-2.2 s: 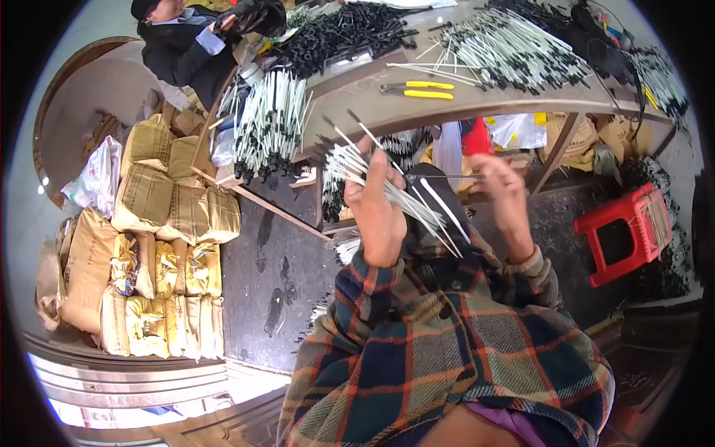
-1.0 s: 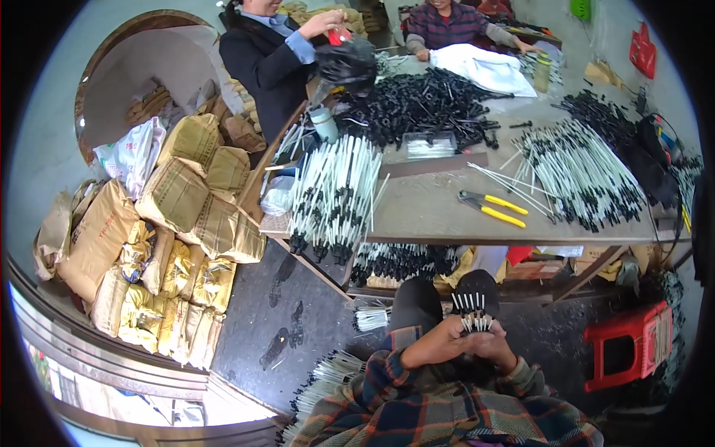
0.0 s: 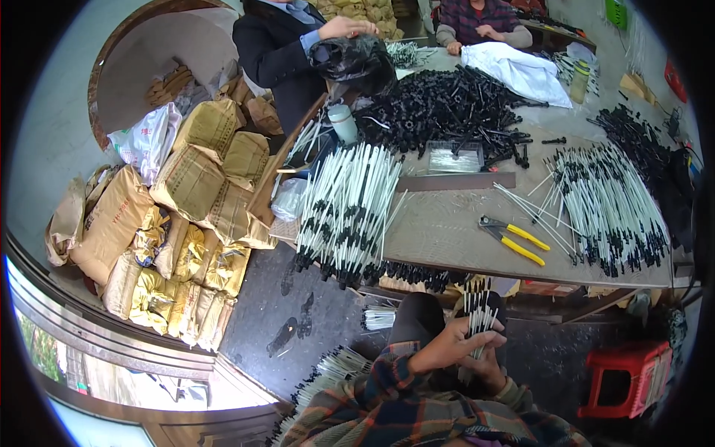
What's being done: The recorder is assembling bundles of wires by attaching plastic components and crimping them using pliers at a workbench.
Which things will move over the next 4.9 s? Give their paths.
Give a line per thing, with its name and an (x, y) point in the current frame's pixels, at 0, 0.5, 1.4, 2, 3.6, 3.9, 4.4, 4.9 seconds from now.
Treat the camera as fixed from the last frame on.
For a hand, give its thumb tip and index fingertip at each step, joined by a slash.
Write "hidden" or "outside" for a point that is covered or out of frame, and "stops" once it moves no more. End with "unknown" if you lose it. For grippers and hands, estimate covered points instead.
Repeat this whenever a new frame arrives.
bundle of white rods with black tips: (479, 321) (482, 321) (447, 295) (462, 305) (449, 334) (460, 317) (457, 301) (457, 298)
left hand: (492, 335)/(501, 330) (492, 334)/(500, 330) (467, 307)/(473, 282) (472, 305)/(487, 290) (449, 338)/(460, 331) (453, 294)/(464, 294) (466, 293)/(475, 289) (467, 293)/(474, 290)
right hand: (459, 360)/(463, 338) (457, 359)/(463, 337) (471, 317)/(476, 307) (467, 336)/(469, 329) (590, 200)/(589, 199) (583, 195)/(586, 197) (591, 197)/(598, 200) (602, 198)/(603, 201)

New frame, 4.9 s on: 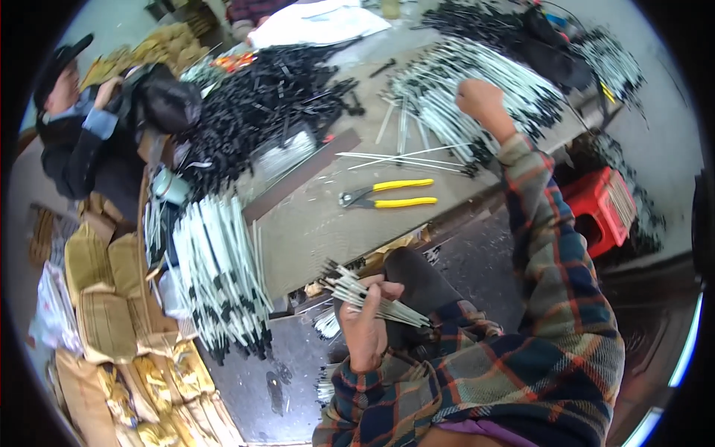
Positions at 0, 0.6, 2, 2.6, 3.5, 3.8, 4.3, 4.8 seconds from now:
bundle of white rods with black tips: (369, 296) (364, 295) (374, 294) (375, 293) (364, 340) (372, 365) (421, 360) (419, 327)
single white rod with black fitting: hidden hidden hidden outside (390, 324) (399, 338) hidden hidden
left hand: (375, 286)/(380, 276) (369, 285)/(375, 271) (374, 282)/(382, 271) (377, 282)/(390, 275) (358, 331)/(367, 318) (376, 361)/(374, 345) (444, 365)/(453, 348) (438, 348)/(444, 330)
right hand: (466, 95)/(468, 97) (467, 74)/(467, 75) (465, 69)/(466, 67) (497, 3)/outside (412, 332)/(418, 324) (415, 350)/(424, 340) (485, 219)/(448, 226) (396, 300)/(381, 301)

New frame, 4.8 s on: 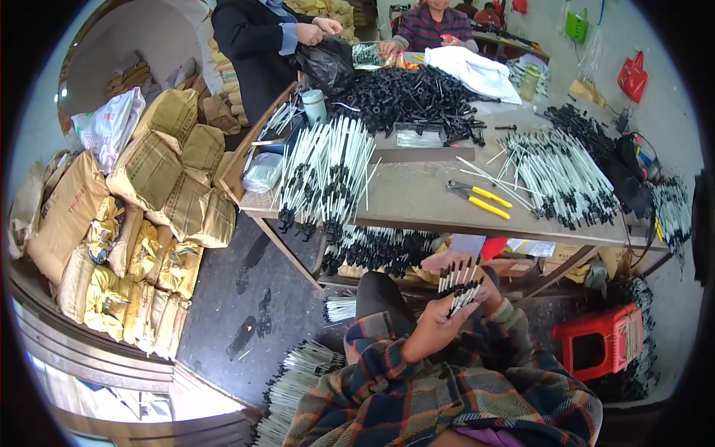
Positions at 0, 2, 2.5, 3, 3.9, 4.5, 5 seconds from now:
bundle of white rods with black tips: (461, 291) (450, 275) (444, 270) (440, 267) (424, 265) (427, 260) (420, 262)
left hand: (472, 309)/(484, 294) (465, 286)/(476, 273) (463, 283)/(473, 268) (452, 284)/(464, 268) (445, 277)/(453, 262) (439, 261)/(444, 256) (432, 260)/(437, 255)

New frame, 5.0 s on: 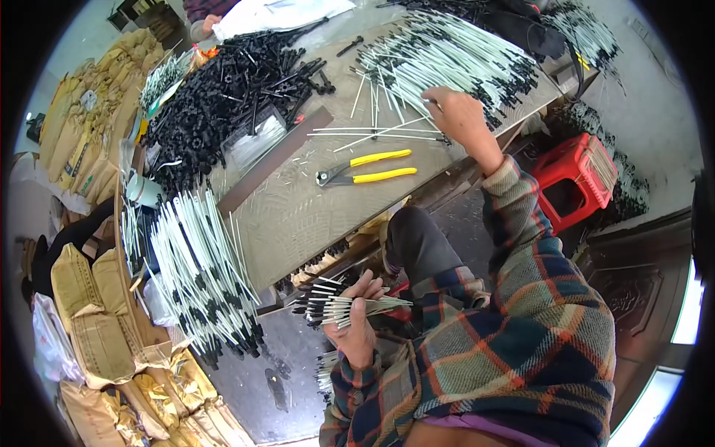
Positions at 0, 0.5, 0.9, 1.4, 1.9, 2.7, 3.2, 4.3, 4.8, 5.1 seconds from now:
bundle of white rods with black tips: (346, 307) (345, 276) (350, 285) (384, 306) (353, 281) (330, 265) (320, 254) (320, 251) (324, 243) (324, 236)
left hand: (357, 299)/(358, 281) (368, 274)/(368, 255) (376, 283)/(377, 274) (424, 306)/(426, 283) (401, 317)/(399, 280) (363, 284)/(368, 266) (348, 270)/(351, 250) (346, 266)/(351, 248) (354, 261)/(356, 246) (353, 258)/(353, 237)
right hand: (431, 99)/(427, 99) (397, 252)/(390, 241) (361, 290)/(369, 275) (387, 268)/(348, 263) (407, 335)/(372, 341) (323, 160)/(294, 187) (337, 196)/(305, 190) unknown

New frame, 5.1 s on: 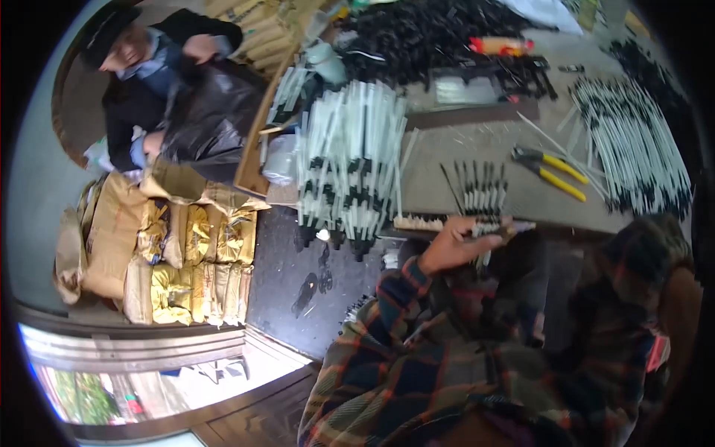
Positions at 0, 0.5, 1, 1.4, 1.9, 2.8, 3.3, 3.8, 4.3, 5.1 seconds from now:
bundle of white rods with black tips: (483, 209) (477, 214) (470, 216) (470, 210) (470, 215) (467, 212) stops
left hand: (493, 243)/(502, 227) (485, 237)/(498, 224) (488, 244)/(499, 228) (485, 227)/(493, 208) (482, 229)/(489, 214) (473, 231)/(469, 222) (472, 228)/(472, 224) (473, 229)/(472, 229) (470, 230)/(470, 231) (465, 232)/(468, 225)

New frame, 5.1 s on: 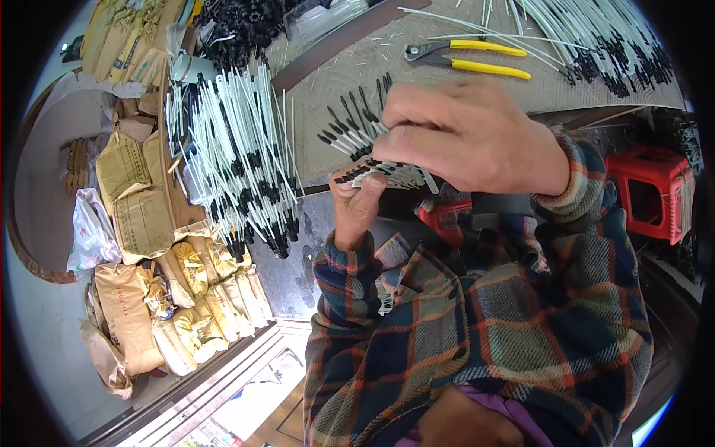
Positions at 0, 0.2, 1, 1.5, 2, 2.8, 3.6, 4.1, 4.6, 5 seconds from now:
bundle of white rods with black tips: (369, 151) (372, 150) (377, 148) (376, 146) (387, 154) (381, 154) (377, 150) stops
left hand: (377, 176)/(383, 164) (380, 174)/(390, 159) (371, 171)/(399, 156) (369, 169)/(386, 179) (422, 176)/(426, 153) (414, 178)/(421, 156) (407, 164)/(412, 144) (407, 162)/(414, 145) (409, 164)/(416, 147) (408, 162)/(413, 141)
right hand: (409, 150)/(401, 140) (407, 156)/(397, 145) (415, 139)/(374, 148) (419, 150)/(375, 152) (392, 125)/(357, 121) (337, 10)/(343, 9) (419, 100)/(383, 94) (409, 91)/(375, 91) (395, 99)/(381, 91) (379, 99)/(359, 90)

